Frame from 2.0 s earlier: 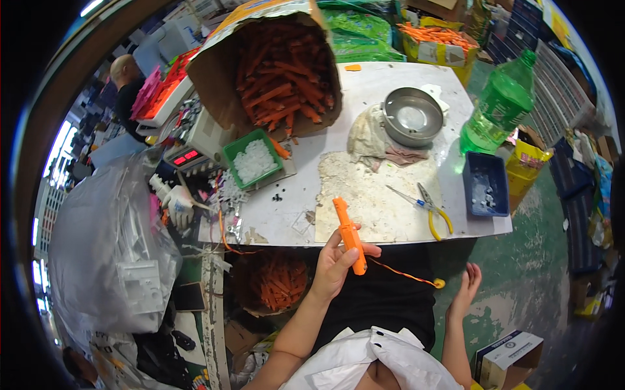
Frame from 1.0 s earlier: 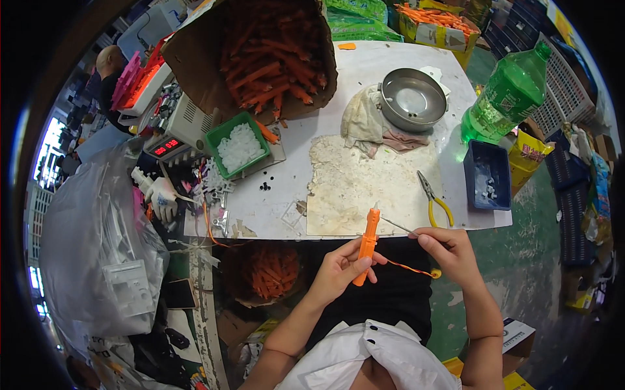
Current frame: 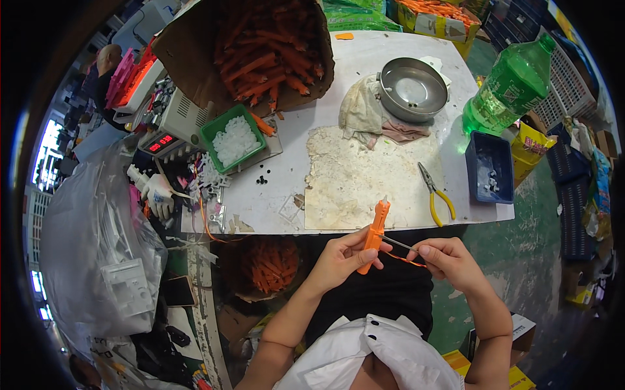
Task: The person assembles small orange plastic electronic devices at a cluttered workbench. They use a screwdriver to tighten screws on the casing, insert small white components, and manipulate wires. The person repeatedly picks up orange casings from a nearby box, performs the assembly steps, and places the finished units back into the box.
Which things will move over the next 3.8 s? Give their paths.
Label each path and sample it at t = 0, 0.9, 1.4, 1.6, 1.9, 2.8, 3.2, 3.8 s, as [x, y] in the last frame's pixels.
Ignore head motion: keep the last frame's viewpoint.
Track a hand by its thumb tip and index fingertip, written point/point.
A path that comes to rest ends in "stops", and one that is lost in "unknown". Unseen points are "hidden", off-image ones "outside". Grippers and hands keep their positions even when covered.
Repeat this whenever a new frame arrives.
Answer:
orange device casing body: [374, 237] [371, 227] [374, 237] [370, 235] [398, 251] [364, 243] stops
small screwdriver with clear blue handle: [404, 246] [397, 257] [400, 262] [397, 264] [422, 199] [403, 244] [409, 247] [402, 251]
left hand: [375, 251]/[381, 229] [372, 240]/[382, 217] [376, 251]/[379, 226] [375, 250]/[377, 226] [394, 252]/[407, 248] [361, 257]/[362, 232] [363, 255]/[365, 228] [364, 256]/[367, 232]
right hand: [421, 247]/[408, 260] [412, 259]/[402, 270] [411, 266]/[402, 272] [407, 274]/[406, 267] [417, 223]/[414, 219] [420, 257]/[418, 247] [421, 260]/[424, 248] [413, 268]/[411, 253]

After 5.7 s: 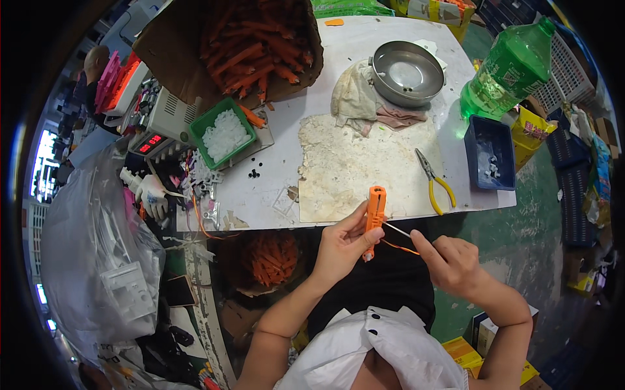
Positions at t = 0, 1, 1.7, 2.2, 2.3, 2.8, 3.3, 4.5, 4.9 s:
orange device casing body: [374, 222] [376, 217] [365, 207] [370, 212] [372, 214] [357, 204] [365, 211] [365, 211] [343, 196]
small screwdriver with clear blue handle: [404, 233] [407, 239] [402, 230] [405, 238] [406, 237] [400, 234] [401, 239] [399, 238] [407, 186]
left hand: [379, 234]/[370, 200] [383, 222]/[377, 203] [371, 212]/[367, 194] [379, 218]/[374, 195] [380, 221]/[376, 198] [367, 211]/[363, 187] [372, 217]/[372, 197] [371, 218]/[372, 197] [344, 197]/[345, 179]
right hand: [428, 247]/[418, 233] [423, 249]/[413, 236] [421, 241]/[413, 231] [420, 247]/[411, 239] [422, 245]/[412, 241] [419, 249]/[408, 231] [415, 245]/[404, 234] [415, 242]/[404, 233] [427, 217]/[417, 201]

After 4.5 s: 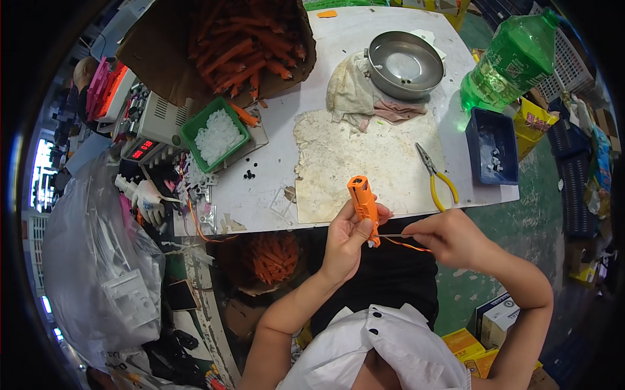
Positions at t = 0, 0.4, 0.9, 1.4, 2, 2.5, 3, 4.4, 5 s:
orange device casing body: [365, 210] [342, 194] [354, 190] [367, 197] [362, 200] [355, 202] [354, 201] [354, 202] [338, 201]
orange casing cover half: hidden hidden [354, 184] [377, 155] [386, 147] stops
small screwdriver with clear blue handle: [400, 235] [407, 181] [409, 121] stops
left hand: [371, 217]/[372, 195] [342, 196]/[343, 176] [342, 196]/[334, 171] [335, 209]/[332, 188] [336, 212]/[334, 197] [336, 210]/[336, 196] [337, 209]/[336, 195] [338, 209]/[336, 194] [328, 209]/[330, 191]
right hand: [417, 241]/[406, 231] [429, 215]/[419, 198] [365, 205]/[364, 183] [389, 171]/[388, 150] [374, 212]/[375, 191] [361, 212]/[360, 190] [360, 211]/[360, 191] [361, 211]/[361, 191] [355, 204]/[356, 193]

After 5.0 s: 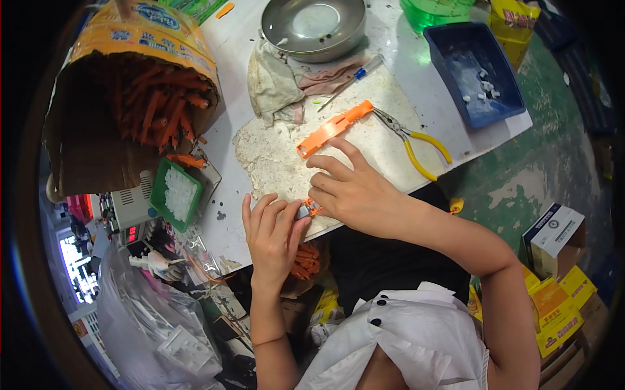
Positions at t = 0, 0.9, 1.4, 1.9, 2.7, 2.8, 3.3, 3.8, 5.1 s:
orange device casing body: [312, 207] [314, 207] [323, 204] [323, 204] [314, 207] [314, 207] [317, 206] [333, 198] [329, 198]
small silver motor: [303, 211] [310, 246] [357, 271] [355, 270] [303, 211] [303, 211] [305, 211] [306, 210] [301, 213]
small white plastic linkage piece: hidden hidden hidden hidden hidden hidden hidden [323, 202] [469, 230]
left hand: [305, 220]/[296, 203] [299, 252]/[323, 228] [357, 281]/[365, 249] [365, 280]/[360, 248] [311, 217]/[301, 203] [311, 216]/[301, 202] [313, 216]/[303, 203] [316, 217]/[304, 200] [451, 222]/[453, 219]
right hand: [326, 207]/[323, 194] [336, 227]/[333, 212] [369, 275]/[364, 261] [372, 272]/[372, 263] [334, 200]/[330, 193] [328, 201]/[325, 194] [333, 198]/[330, 192] [342, 188]/[339, 182] [463, 226]/[462, 213]

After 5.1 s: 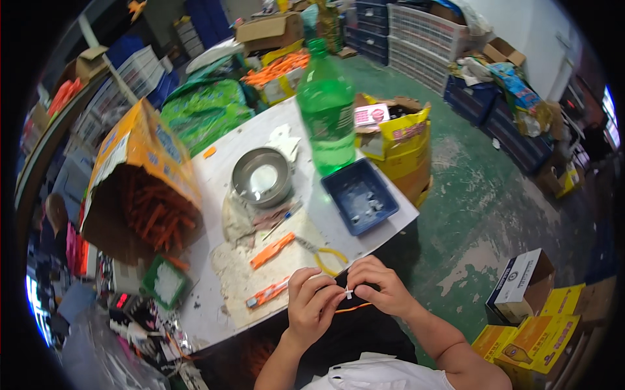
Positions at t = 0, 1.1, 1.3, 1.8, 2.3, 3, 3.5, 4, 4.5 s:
small white plastic linkage piece: [349, 293] hidden hidden hidden hidden [306, 313] [345, 304] [389, 300] [328, 322]
left hand: [342, 294]/[339, 290] [168, 276]/[163, 271] [161, 277]/[156, 272] [170, 264]/[167, 261] [209, 300]/[199, 292] [314, 320]/[304, 309] [342, 309]/[335, 296] [379, 312]/[380, 296] [324, 321]/[339, 313]
right hand: [350, 295]/[351, 288] [362, 273]/[364, 270] [256, 371]/[234, 368] [244, 337]/[235, 339] [294, 314]/[297, 308] [312, 306]/[310, 302] [345, 299]/[346, 291] [392, 295]/[394, 290] [332, 317]/[331, 314]

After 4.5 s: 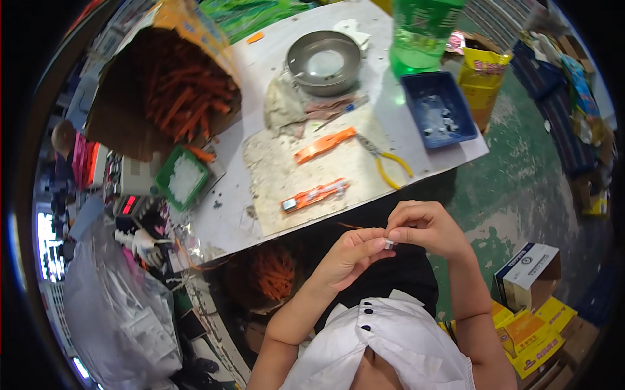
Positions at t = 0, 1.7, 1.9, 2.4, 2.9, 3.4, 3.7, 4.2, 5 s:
orange device casing body: [315, 195] [301, 201] [305, 202] [310, 201] [307, 199] [308, 202] [315, 199] [321, 201] [321, 204]
orange casing cover half: [325, 144] [325, 144] [325, 144] [325, 144] [309, 184] [311, 199] [319, 197] [324, 199] [325, 199]
small white plastic linkage piece: [388, 244] [307, 199] [308, 200] hidden hidden hidden hidden hidden hidden
left hand: [379, 241]/[394, 236] [322, 232]/[309, 209] [327, 229]/[312, 207] [327, 230]/[312, 207] [282, 227]/[257, 209] [301, 214]/[293, 198] [303, 213]/[296, 200] [306, 219]/[300, 202] [305, 218]/[294, 201]
right hand: [391, 239]/[389, 235] [314, 199]/[312, 193] [313, 198]/[312, 192] [314, 188]/[309, 179] [325, 194]/[316, 172] [326, 207]/[315, 190] [339, 195]/[333, 177] [353, 189]/[358, 183] [343, 207]/[347, 186]

